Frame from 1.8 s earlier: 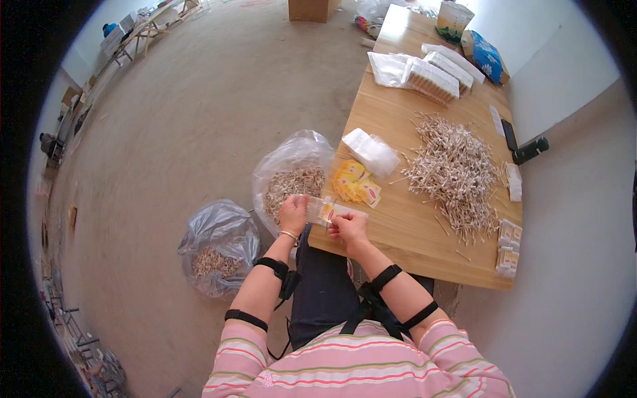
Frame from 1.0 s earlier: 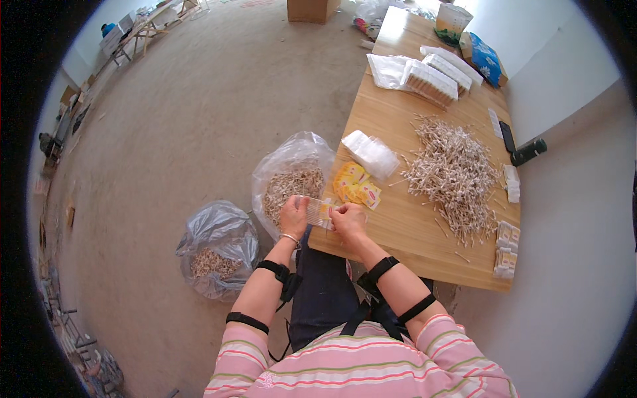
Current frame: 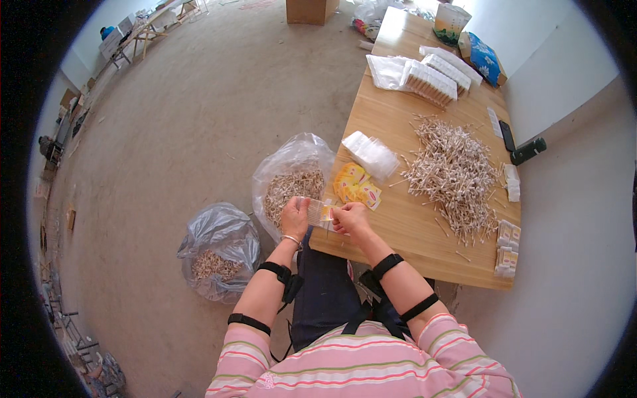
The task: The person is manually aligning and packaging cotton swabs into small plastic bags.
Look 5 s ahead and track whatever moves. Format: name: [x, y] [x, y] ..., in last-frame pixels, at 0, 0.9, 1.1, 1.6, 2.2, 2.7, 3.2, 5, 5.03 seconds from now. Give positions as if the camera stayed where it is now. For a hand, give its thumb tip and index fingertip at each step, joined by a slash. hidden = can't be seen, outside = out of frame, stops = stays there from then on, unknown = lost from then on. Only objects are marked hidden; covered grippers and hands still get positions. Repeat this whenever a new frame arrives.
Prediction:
yellow label card: [327, 213] [314, 211] stops
left hand: [308, 197]/[304, 202] [304, 198]/[303, 200] [301, 199]/[301, 203] [348, 218]/[350, 199] [389, 222]/[391, 219] [390, 232]/[393, 227] [392, 229]/[395, 222] [393, 232]/[394, 227] [393, 233]/[395, 228]
right hand: [331, 210]/[335, 215] [320, 210]/[322, 213] [365, 181]/[375, 172] [400, 227]/[408, 216] [431, 230]/[442, 221] [390, 191]/[401, 188] [407, 228]/[406, 225] [427, 231]/[430, 229] [427, 231]/[430, 229]

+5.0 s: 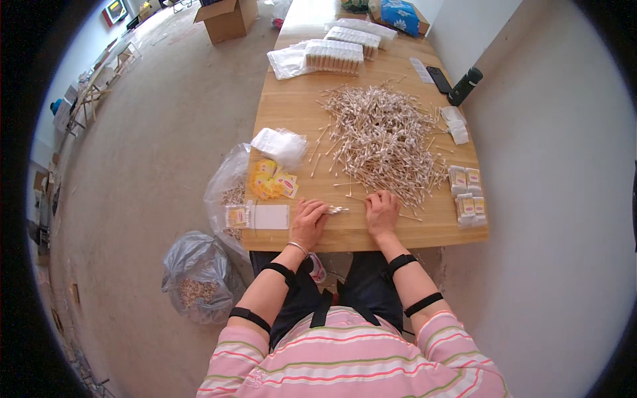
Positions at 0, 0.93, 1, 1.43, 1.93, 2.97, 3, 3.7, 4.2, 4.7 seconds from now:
bunch of cotton swabs: [331, 210] [318, 213] [318, 212] [313, 215] [317, 210] [314, 212] [313, 214] [313, 216] [320, 215] [318, 214]
left hand: [326, 215]/[326, 208] [305, 206]/[308, 194] [305, 205]/[307, 193] [301, 203]/[304, 193] [300, 203]/[302, 191] stops
right hand: [367, 202]/[369, 199] [315, 233]/[326, 202] [315, 229]/[326, 198] [312, 237]/[319, 205] [320, 225]/[324, 196] [315, 221]/[323, 194] [314, 225]/[321, 197] [314, 236]/[318, 205] [329, 212]/[339, 187] [321, 222]/[329, 195]

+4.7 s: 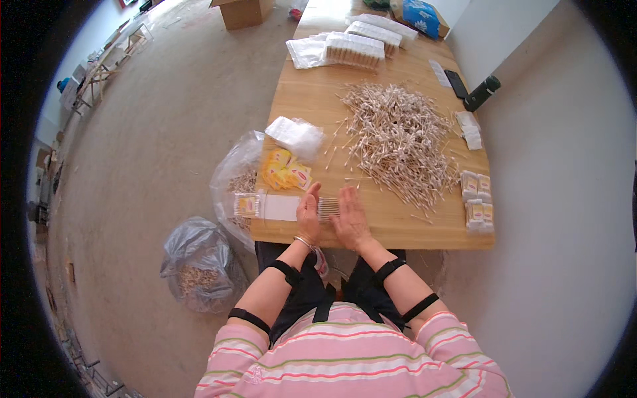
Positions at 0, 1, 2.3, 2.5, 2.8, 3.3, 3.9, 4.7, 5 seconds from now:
bunch of cotton swabs: [329, 208] [327, 210] [327, 208] [327, 208] [329, 208] [329, 209] [327, 212] [292, 209] [291, 210]
left hand: [308, 193]/[317, 184] [336, 242]/[329, 218] [335, 230]/[327, 207] [335, 229]/[327, 208] [331, 225]/[326, 206] [325, 224]/[322, 200] [319, 208]/[313, 190] [277, 197]/[281, 186] [278, 197]/[282, 186]
right hand: [332, 216]/[342, 190] [326, 232]/[337, 196] [331, 230]/[337, 196] [331, 230]/[337, 196] [330, 228]/[337, 195] [323, 233]/[337, 195] [322, 234]/[336, 202] [287, 226]/[302, 197] [287, 230]/[301, 199]

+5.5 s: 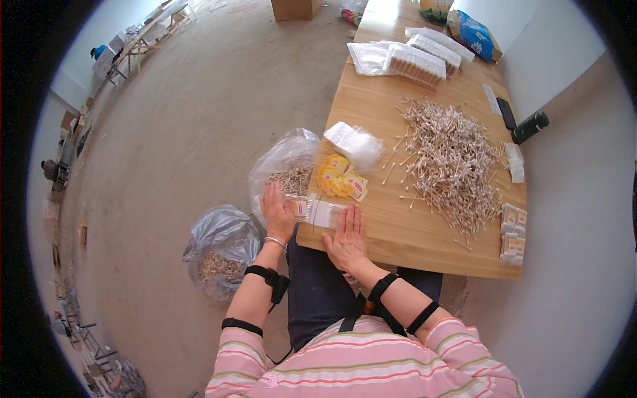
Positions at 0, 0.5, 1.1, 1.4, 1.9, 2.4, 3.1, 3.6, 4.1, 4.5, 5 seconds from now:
bunch of cotton swabs: [329, 215] [321, 212] [309, 210] [307, 209] [308, 209] [308, 209] [309, 208] [309, 206] [310, 206] [313, 207] [315, 208]
left hand: [289, 198]/[278, 183] [292, 193]/[300, 193] stops
right hand: [324, 237]/[346, 209] [312, 234]/[333, 205] [302, 230]/[320, 202] [310, 225]/[320, 202] [309, 222]/[320, 201] [318, 223]/[320, 200] [315, 221]/[321, 198] [315, 219]/[322, 197] [312, 220]/[321, 196] [316, 229]/[316, 225] [324, 223]/[328, 219]

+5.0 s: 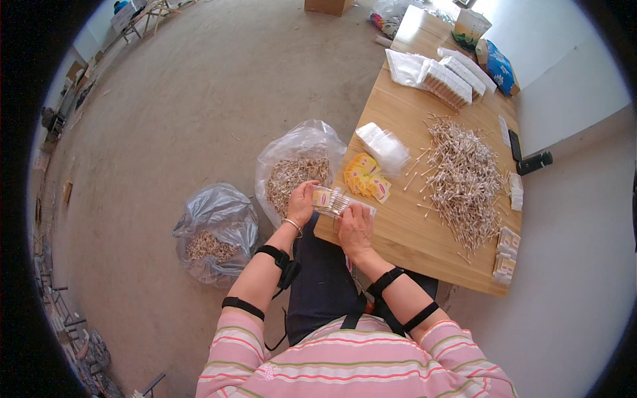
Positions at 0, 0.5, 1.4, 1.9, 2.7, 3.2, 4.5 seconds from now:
bunch of cotton swabs: [331, 202] [331, 200] [325, 200] stops
left hand: [311, 183]/[317, 184] [311, 183]/[316, 183] [311, 183]/[318, 178] [306, 185]/[311, 180] [338, 227]/[328, 194] [339, 226]/[324, 189] [396, 232]/[407, 213]
right hand: [340, 218]/[344, 214] [336, 218]/[338, 214] [335, 192]/[342, 179] [333, 194]/[342, 180] [367, 223]/[379, 201] [453, 252]/[470, 252] [422, 239]/[436, 227]

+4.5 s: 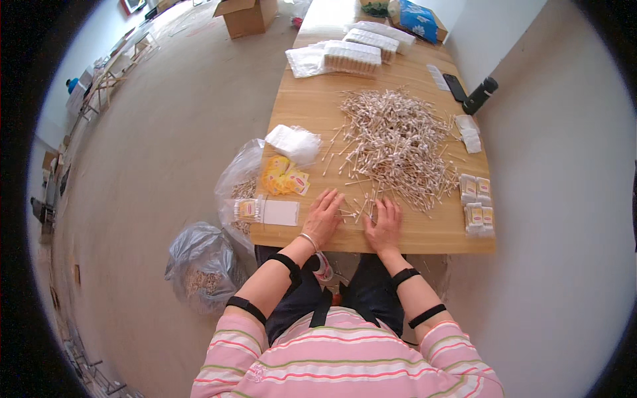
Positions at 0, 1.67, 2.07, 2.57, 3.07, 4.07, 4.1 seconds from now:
bunch of cotton swabs: [356, 211] [344, 215] [348, 213] [344, 214] [338, 214] [332, 209] [332, 209]
left hand: [337, 218]/[340, 195] [337, 219]/[338, 206] [338, 217]/[341, 205] [340, 219]/[341, 208] [340, 223]/[336, 196] [321, 205]/[322, 192] [320, 205]/[322, 192]
right hand: [367, 217]/[377, 200] [364, 201]/[364, 199] [359, 223]/[362, 217] [379, 209]/[381, 205] [348, 208]/[345, 206] [328, 228]/[342, 196] [328, 227]/[342, 195]

